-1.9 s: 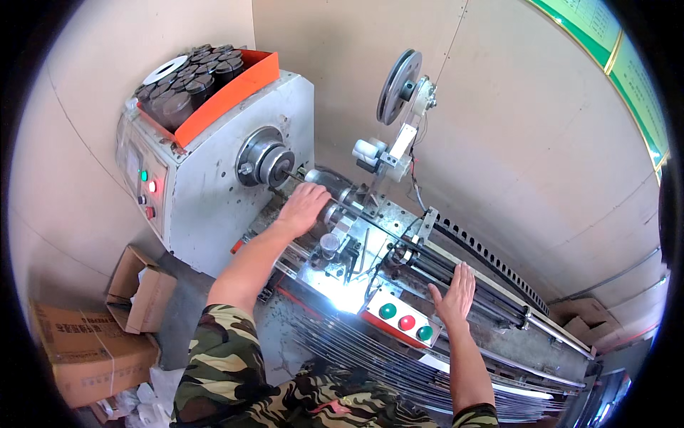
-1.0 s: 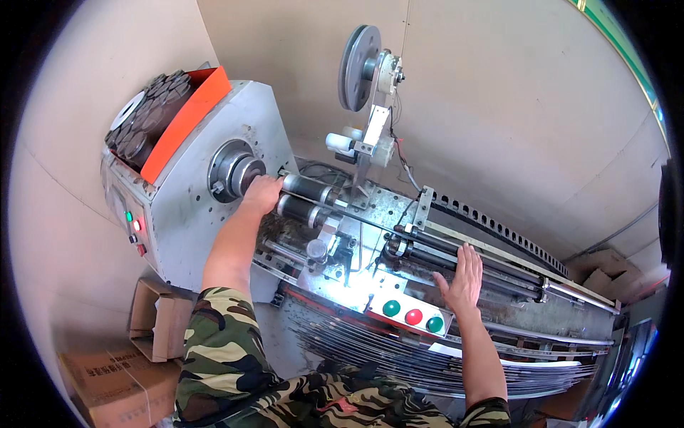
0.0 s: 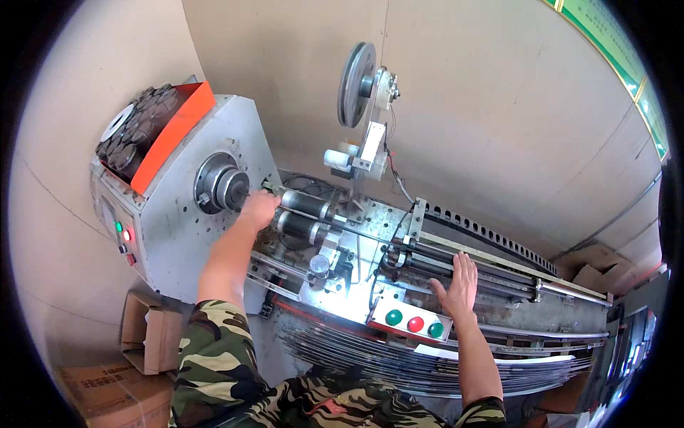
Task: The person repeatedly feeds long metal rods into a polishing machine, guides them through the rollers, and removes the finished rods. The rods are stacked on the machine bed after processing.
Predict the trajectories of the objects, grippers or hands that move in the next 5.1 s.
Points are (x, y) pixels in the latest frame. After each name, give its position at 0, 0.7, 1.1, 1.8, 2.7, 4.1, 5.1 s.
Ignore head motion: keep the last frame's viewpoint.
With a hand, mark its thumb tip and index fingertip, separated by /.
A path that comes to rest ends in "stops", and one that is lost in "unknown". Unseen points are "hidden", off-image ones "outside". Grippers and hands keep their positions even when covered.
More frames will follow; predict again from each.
long thin dark metal rod: (383, 241) (388, 243) (400, 245) (391, 242) (398, 242) stops
left hand: (270, 207)/(275, 204) (280, 212)/(286, 206) (291, 215)/(300, 206) (290, 212)/(301, 204) (299, 216)/(311, 208) (312, 219)/(319, 215) (320, 221)/(325, 217)
right hand: (436, 282)/(457, 256) (446, 282)/(466, 261) (458, 282)/(478, 264) (433, 272)/(458, 253) (455, 275)/(480, 256) (469, 280)/(493, 260) (476, 271)/(491, 258)

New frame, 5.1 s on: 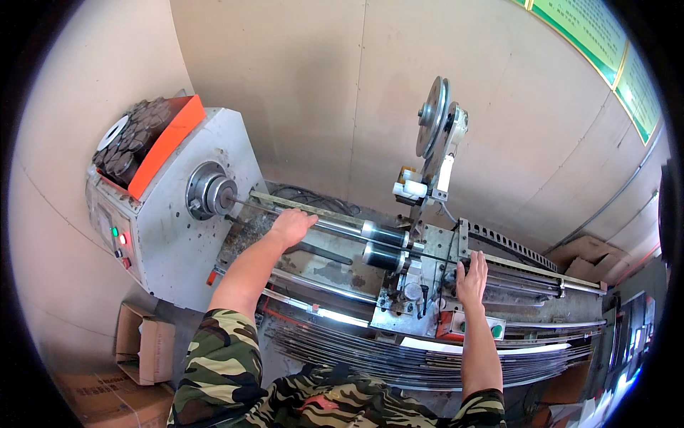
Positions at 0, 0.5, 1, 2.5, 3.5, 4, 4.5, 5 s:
long thin dark metal rod: (379, 243) (380, 245) (379, 243) (390, 247) (401, 250) (398, 247) (389, 245) (391, 244)
left hand: (304, 225)/(309, 222) (308, 227)/(314, 224) (316, 228)/(321, 224) (339, 237)/(345, 232) (363, 242)/(368, 240) (363, 241)/(370, 238) (347, 237)/(354, 233) (337, 234)/(345, 230)
right hand: (460, 266)/(474, 253) (458, 265)/(471, 253) (445, 260)/(456, 248) (437, 258)/(443, 246) (441, 261)/(445, 248) (450, 261)/(455, 248) stops

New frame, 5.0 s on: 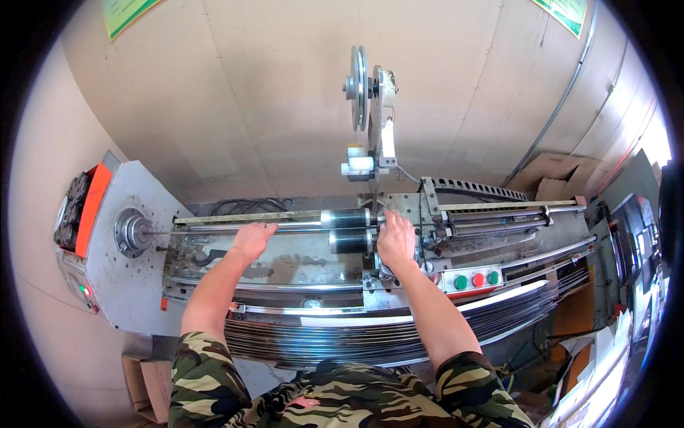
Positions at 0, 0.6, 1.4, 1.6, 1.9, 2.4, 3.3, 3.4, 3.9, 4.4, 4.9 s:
long thin dark metal rod: (315, 230) (328, 232) (322, 235) (314, 235) (296, 235) (279, 237) (308, 238) (312, 239) (308, 244) (291, 241) (304, 238)
left hand: (265, 235)/(272, 229) (290, 238)/(297, 233) (291, 239)/(297, 234) (281, 240)/(287, 235) (264, 241)/(271, 236) (234, 243)/(243, 236) (275, 243)/(285, 235) (282, 244)/(291, 236) (311, 244)/(318, 235) (338, 240)/(343, 234) (304, 244)/(311, 235)
right hand: (384, 227)/(387, 212) (383, 230)/(388, 215) (389, 232)/(393, 217) (394, 231)/(398, 217) (404, 232)/(407, 217) (423, 232)/(424, 215) (421, 232)/(425, 216) (422, 231)/(424, 216) (418, 233)/(420, 216) (418, 231)/(421, 214) (424, 231)/(427, 215)

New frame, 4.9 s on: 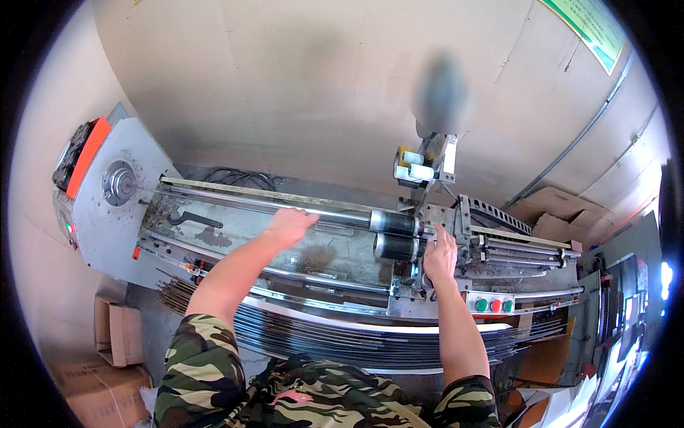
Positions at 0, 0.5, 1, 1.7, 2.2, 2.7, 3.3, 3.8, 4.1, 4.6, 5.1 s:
long thin dark metal rod: (305, 220) (307, 217) (315, 218) (313, 218) (304, 216) (257, 211) (254, 208) (269, 213) (271, 243) (264, 197) (307, 346)
left hand: (302, 226)/(311, 219) (266, 216)/(277, 210) (298, 222)/(310, 216) (352, 230)/(360, 225) (335, 227)/(342, 224) (266, 217)/(271, 215) (215, 204)/(222, 202) (185, 195)/(190, 191) (201, 207)/(202, 204) (284, 206)/(284, 204) (233, 326)/(230, 319)
right hand: (431, 241)/(437, 226) (438, 242)/(443, 227) (430, 237)/(436, 223) (440, 237)/(445, 225) (389, 236)/(398, 223) (346, 239)/(354, 226) (282, 226)/(293, 213) (250, 220)/(257, 207) (296, 267)/(299, 253) (329, 213)/(326, 194) (384, 359)/(390, 354)

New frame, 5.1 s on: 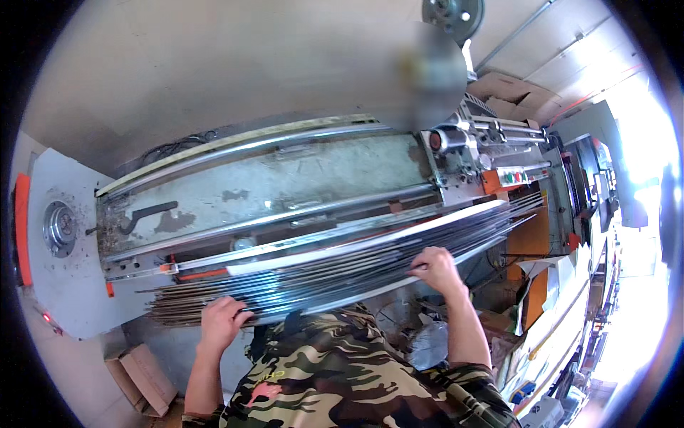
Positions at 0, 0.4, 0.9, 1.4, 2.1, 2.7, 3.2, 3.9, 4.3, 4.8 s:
long thin dark metal rod: hidden hidden (403, 248) (461, 205) (473, 213) (475, 223) (489, 225) (502, 155) (490, 139) (491, 134)
left hand: (251, 315)/(243, 309) (266, 308)/(260, 299) (310, 274)/(313, 265) (371, 153)/(357, 138) (395, 97)/(394, 103) (392, 90)/(391, 94) (398, 146)/(402, 144) (419, 135)/(416, 140) (425, 139)/(419, 143) (416, 133)/(415, 128)
right hand: (412, 271)/(416, 263) (399, 275)/(398, 268) (394, 257)/(394, 247) (427, 215)/(427, 212) (441, 231)/(441, 229) (448, 238)/(447, 235) (451, 243)/(450, 242) (468, 158)/(467, 160) (455, 139)/(454, 139) (453, 133)/(454, 131)

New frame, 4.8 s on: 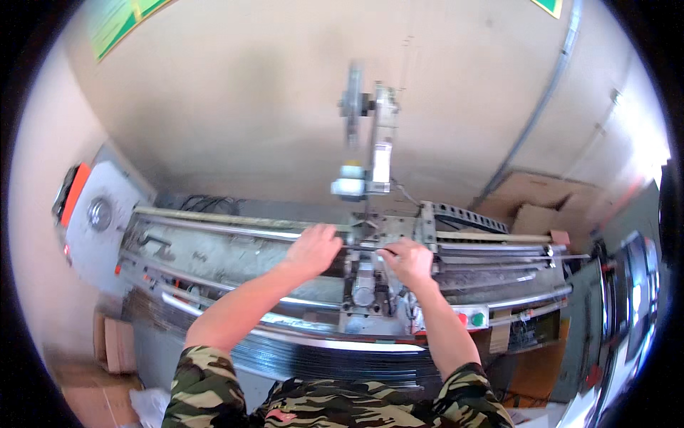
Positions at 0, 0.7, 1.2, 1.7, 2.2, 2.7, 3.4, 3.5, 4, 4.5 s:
long thin dark metal rod: (438, 255) (427, 244) (439, 250) (403, 254) (388, 263) (280, 257) (179, 244) (179, 245) (176, 243) (198, 244)
left hand: (330, 248)/(333, 243) (314, 244)/(320, 235) (334, 253)/(331, 237) (343, 269)/(345, 257) (338, 274)/(337, 264) (223, 260)/(221, 247) (147, 240)/(149, 234) (146, 237)/(151, 235) (131, 237)/(130, 223) (137, 233)/(138, 218)
right hand: (380, 252)/(387, 249) (440, 310)/(460, 294) (389, 256)/(393, 251) (402, 259)/(406, 247) (418, 323)/(428, 311) (309, 367)/(306, 355) (193, 349)/(186, 322) (195, 327)/(192, 300) (218, 274)/(221, 242) (213, 276)/(216, 243)

